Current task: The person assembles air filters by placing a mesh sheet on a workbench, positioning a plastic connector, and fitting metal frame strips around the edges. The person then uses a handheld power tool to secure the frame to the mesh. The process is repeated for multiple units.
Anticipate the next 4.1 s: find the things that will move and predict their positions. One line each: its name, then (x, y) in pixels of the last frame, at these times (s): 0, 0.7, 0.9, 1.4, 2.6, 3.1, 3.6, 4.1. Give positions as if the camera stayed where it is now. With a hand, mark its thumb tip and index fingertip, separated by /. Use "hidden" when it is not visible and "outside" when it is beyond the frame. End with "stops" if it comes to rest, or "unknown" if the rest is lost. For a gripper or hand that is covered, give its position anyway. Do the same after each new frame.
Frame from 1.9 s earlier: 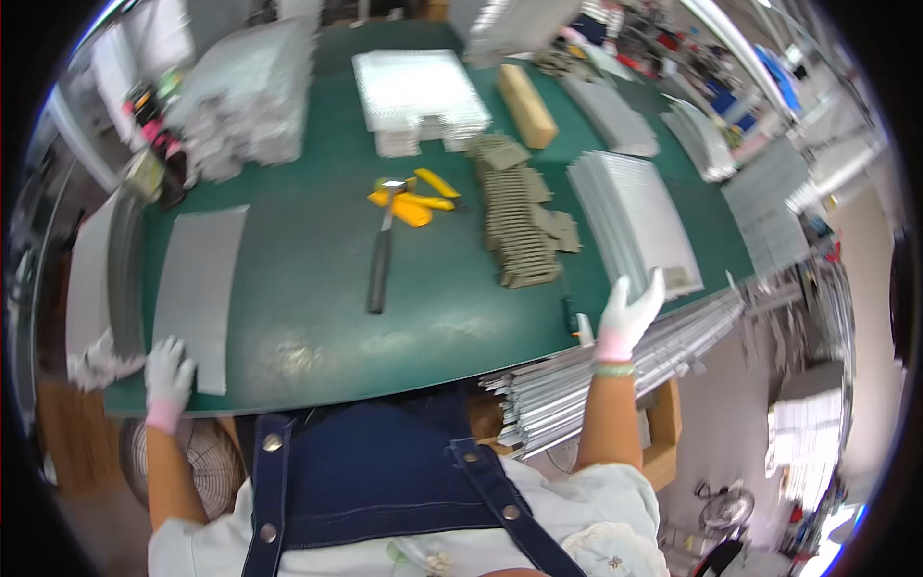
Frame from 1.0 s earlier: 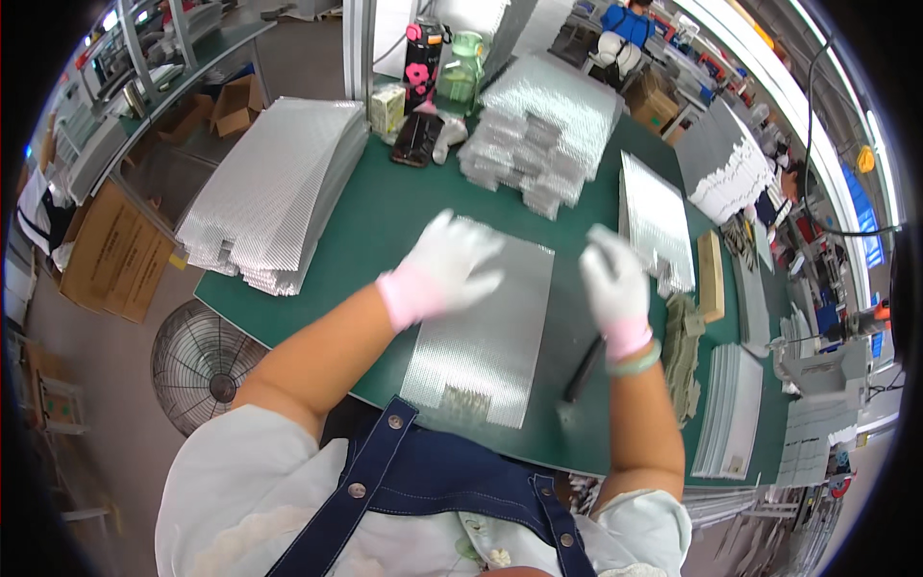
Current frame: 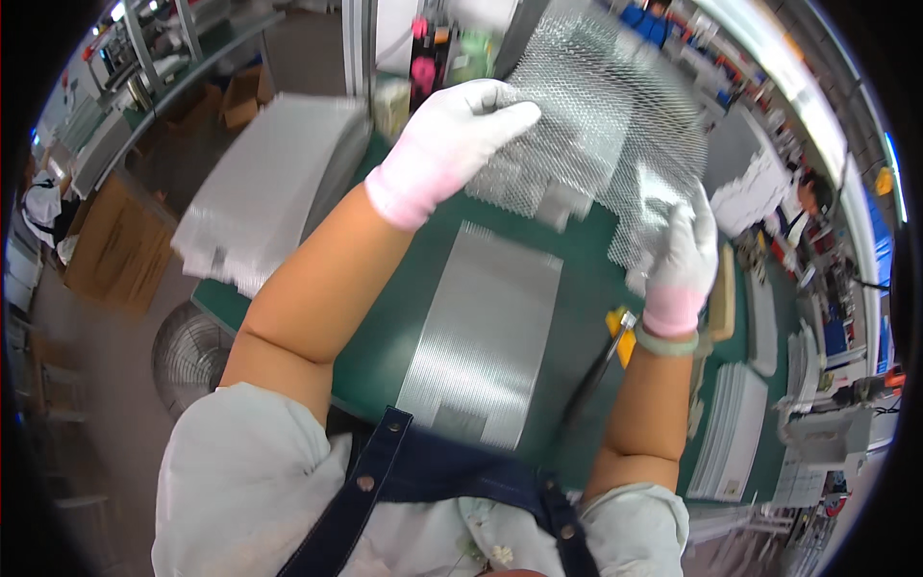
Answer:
silver mesh sheet: (606, 137) (484, 342) (485, 341) (483, 339) (491, 335) stops
silver mesh sheet: hidden hidden hidden hidden (678, 220) (671, 223) (708, 205) (514, 298)
left hand: (532, 122)/(527, 117) (435, 372)/(408, 351) (433, 373)/(408, 354) (432, 366)/(415, 335) (439, 397)/(424, 349) (442, 385)/(431, 341) (439, 393)/(429, 344) (558, 442)/(567, 333)
right hand: (672, 210)/(684, 186) (507, 395)/(550, 375) (508, 394)/(547, 374) (512, 393)/(553, 372) (669, 239)/(674, 241) (655, 252)/(669, 259) (733, 243)/(754, 262) (547, 450)/(611, 408)

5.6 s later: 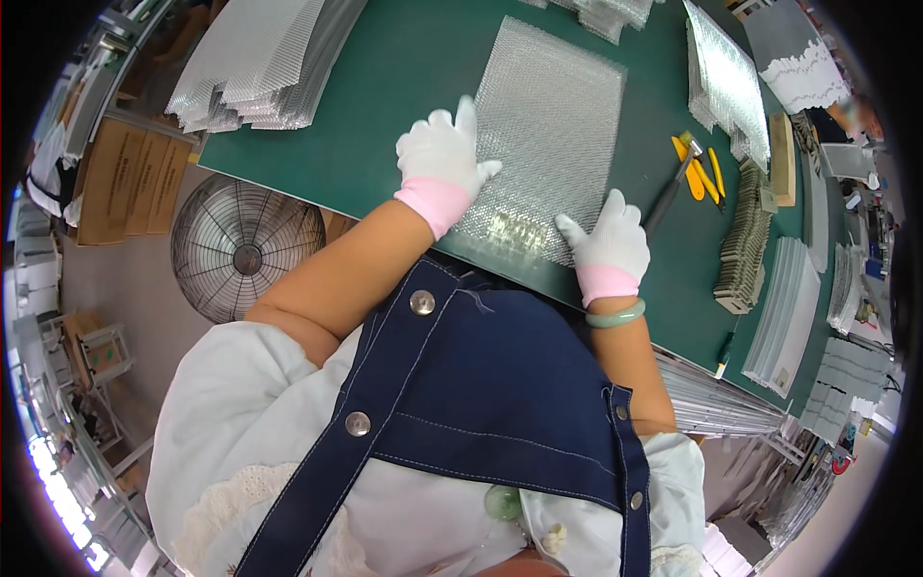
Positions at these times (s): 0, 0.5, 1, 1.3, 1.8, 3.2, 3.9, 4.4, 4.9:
silver mesh sheet: (545, 141) (539, 148) (560, 188) (552, 186) (535, 189) (536, 200) (543, 193) (569, 173) (569, 173)
olive-gray plastic connector: hidden (731, 312) (731, 312) (726, 307) (734, 297) (505, 306) (507, 296) (521, 291) (528, 281)
left hand: (490, 160)/(458, 124) (487, 253)/(477, 216) (461, 300)/(455, 287) (470, 244)/(476, 262) (478, 249)/(485, 256) (490, 286)/(493, 289) (487, 278)/(486, 283) (538, 237)/(570, 212) (541, 247)/(573, 206)
right hand: (570, 215)/(610, 207) (545, 261)/(565, 239) (700, 336)/(716, 329) (705, 292)/(729, 317) (729, 292)/(751, 305) (537, 301)/(528, 294) (558, 291)/(545, 283) (531, 288)/(509, 291) (538, 275)/(514, 278)

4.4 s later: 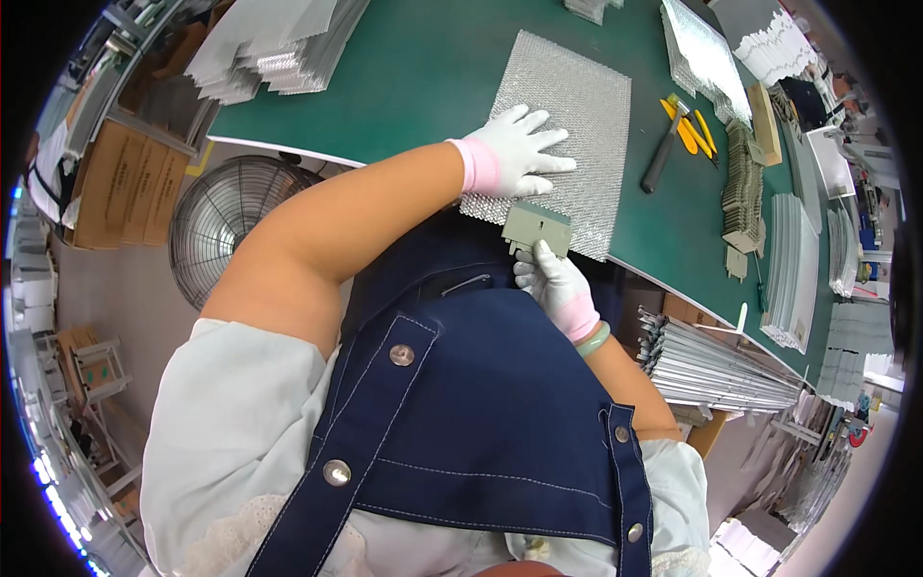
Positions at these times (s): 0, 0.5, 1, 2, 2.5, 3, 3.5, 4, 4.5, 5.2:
silver mesh sheet: (565, 133) (565, 133) (565, 133) (565, 133) (565, 133) (565, 133) (565, 133) (565, 133) (524, 155) (526, 157)
olive-gray plastic connector: (537, 229) (543, 219) (543, 222) (562, 203) (562, 203) (562, 203) (562, 203) (562, 203) (506, 239) (512, 239)
metal frame strip: hidden hidden hidden hidden (682, 357) (519, 311) (534, 262) (501, 304) (489, 302) (500, 299)
left hand: (546, 185)/(574, 160) (549, 197)/(575, 158) (544, 191)/(574, 160) (516, 236)/(573, 196) (626, 329)/(662, 267) (382, 43)/(409, 74) (502, 174)/(495, 145) (457, 224)/(448, 237) (431, 223)/(434, 226) (434, 223)/(445, 217)
right hand: (545, 235)/(521, 246) (550, 222)/(526, 230) (549, 227)/(523, 238) (684, 375)/(684, 386) (710, 363)/(696, 363) (743, 371)/(750, 357) (627, 221)/(633, 186) (586, 250)/(606, 229) (576, 267)/(577, 264) (575, 272)/(570, 272)

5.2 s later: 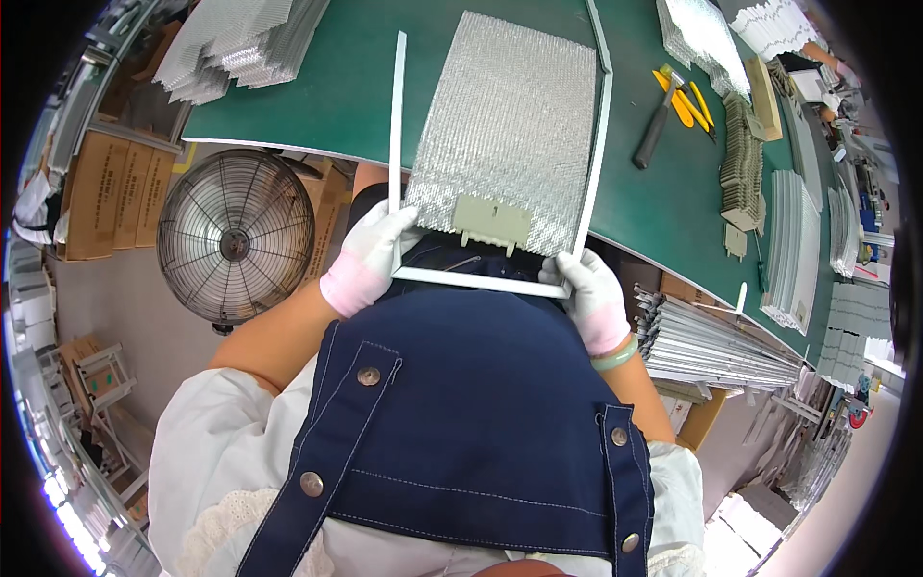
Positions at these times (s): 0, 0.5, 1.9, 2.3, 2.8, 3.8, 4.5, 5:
olive-gray plastic connector: (492, 221) (504, 207) (505, 210) (505, 210) (498, 212) (502, 229) (498, 228) (494, 227)
metal frame strip: (482, 283) (492, 265) (488, 266) (487, 268) (487, 265) (496, 255) (491, 254) (488, 253)
left hand: (409, 207)/(422, 200) (426, 197)/(439, 181) (432, 207)/(425, 216) (424, 208)/(446, 199) (431, 189)/(443, 170) (444, 198)/(447, 189) (450, 192)/(457, 184) (455, 197)/(463, 194)
right hand: (562, 253)/(556, 252) (574, 235)/(568, 229) (573, 236)/(568, 233) (571, 237)/(565, 227) (566, 239)/(558, 226) (571, 222)/(563, 216) (560, 239)/(555, 227) (553, 233)/(541, 222)

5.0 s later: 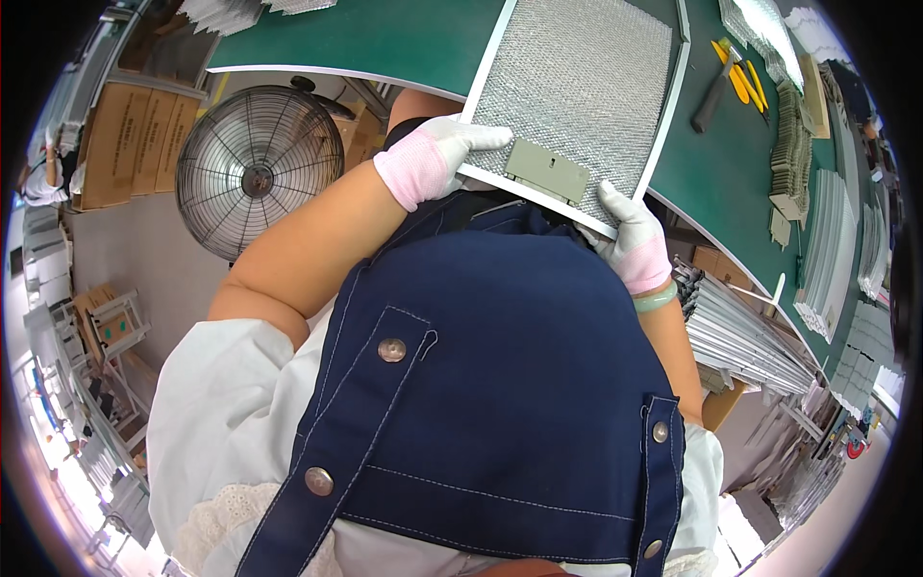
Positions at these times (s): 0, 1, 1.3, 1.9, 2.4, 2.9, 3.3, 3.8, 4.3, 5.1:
silver mesh sheet: (570, 94) (573, 94) (567, 99) (569, 108) (576, 106) (625, 47) (632, 172) (604, 231) (566, 204) (577, 201)
olive-gray plastic connector: (547, 170) (552, 182) (549, 183) (547, 190) (550, 209) (591, 206) (707, 323) (737, 342) (720, 298) (725, 311)
metal frame strip: (537, 198) (539, 207) (532, 207) (535, 213) (532, 230) (583, 233) (720, 340) (744, 371) (719, 340) (719, 354)
left hand: (507, 134)/(514, 133) (508, 159)/(513, 162) (496, 152)/(504, 155) (502, 176)/(511, 163) (498, 155)/(512, 148) (544, 14)/(555, 16) (445, 275)/(485, 250) (741, 211)/(726, 172) (673, 128)/(656, 89) (649, 99)/(623, 67)
right hand: (606, 185)/(594, 173) (606, 187)/(588, 183) (611, 212)/(594, 202) (616, 201)/(595, 195) (640, 186)/(621, 178) (694, 181)/(680, 150) (755, 248)/(741, 216) (759, 199)/(773, 189) (718, 140)/(743, 170) (678, 99)/(684, 102)

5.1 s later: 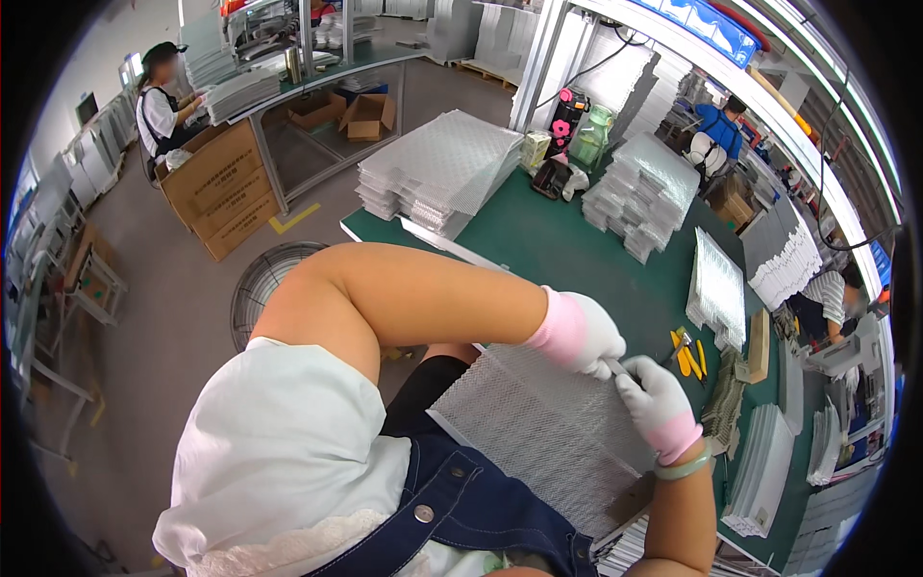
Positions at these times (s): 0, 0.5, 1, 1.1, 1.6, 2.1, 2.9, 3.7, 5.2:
silver mesh sheet: (545, 433) (535, 436) (543, 428) (541, 426) (548, 431) (547, 433) (701, 325) (588, 487) (686, 326)
olive-gray plastic connector: (632, 499) (621, 508) (621, 504) (622, 504) hidden hidden (622, 379) (582, 390) (636, 379)
metal frame strip: (627, 527) (618, 533) (626, 522) (627, 522) (631, 526) (626, 527) (614, 383) (585, 387) (631, 385)
left hand: (600, 379)/(593, 359) (589, 373)/(583, 353) (567, 349)/(557, 332) (567, 348)/(558, 331) (564, 346)/(550, 328) (545, 343)/(537, 332) (684, 281)/(684, 277) (545, 376)/(550, 368) (684, 261)/(689, 253)
right hand: (616, 379)/(622, 380) (605, 376)/(619, 384) (602, 373)/(614, 384) (602, 376)/(612, 384) (577, 353)/(594, 365) (572, 359)/(572, 364) (722, 381)/(728, 364) (606, 422)/(605, 405) (753, 340)/(792, 323)

